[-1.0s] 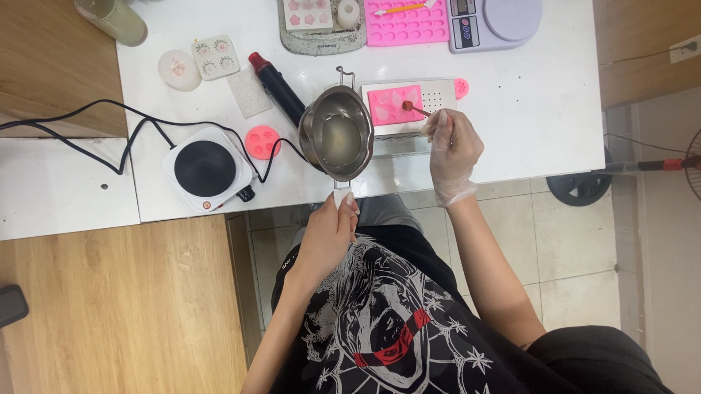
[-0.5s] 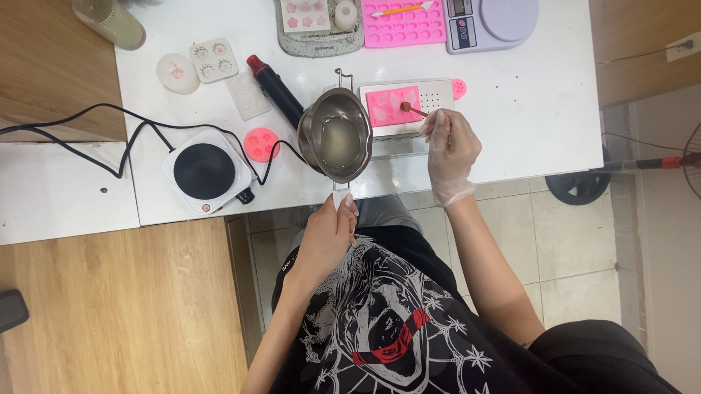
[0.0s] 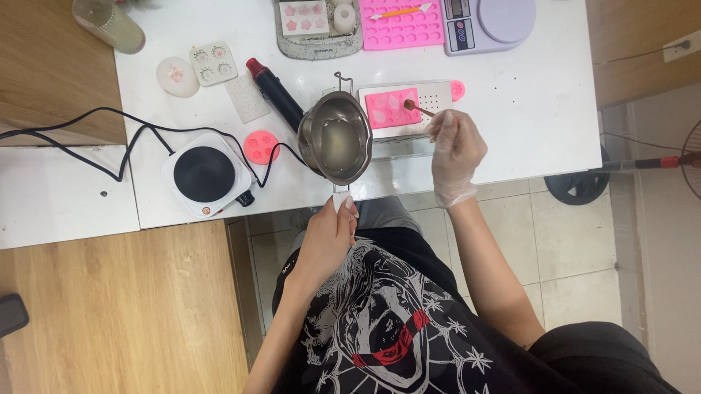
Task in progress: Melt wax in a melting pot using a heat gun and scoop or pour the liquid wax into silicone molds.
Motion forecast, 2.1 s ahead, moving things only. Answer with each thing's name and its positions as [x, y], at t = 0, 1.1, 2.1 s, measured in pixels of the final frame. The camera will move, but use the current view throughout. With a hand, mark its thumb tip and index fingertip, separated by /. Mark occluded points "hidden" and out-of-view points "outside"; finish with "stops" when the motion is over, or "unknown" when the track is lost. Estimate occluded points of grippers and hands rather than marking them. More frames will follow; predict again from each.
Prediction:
steel melting pot with white handle: [336, 138] [345, 162] [351, 135]
small gold spoon: [424, 111] [401, 168] [408, 147]
left hand: [348, 199]/[352, 218] [357, 222]/[363, 237] [365, 197]/[366, 215]
right hand: [448, 112]/[438, 120] [449, 170]/[425, 176] [481, 140]/[450, 152]

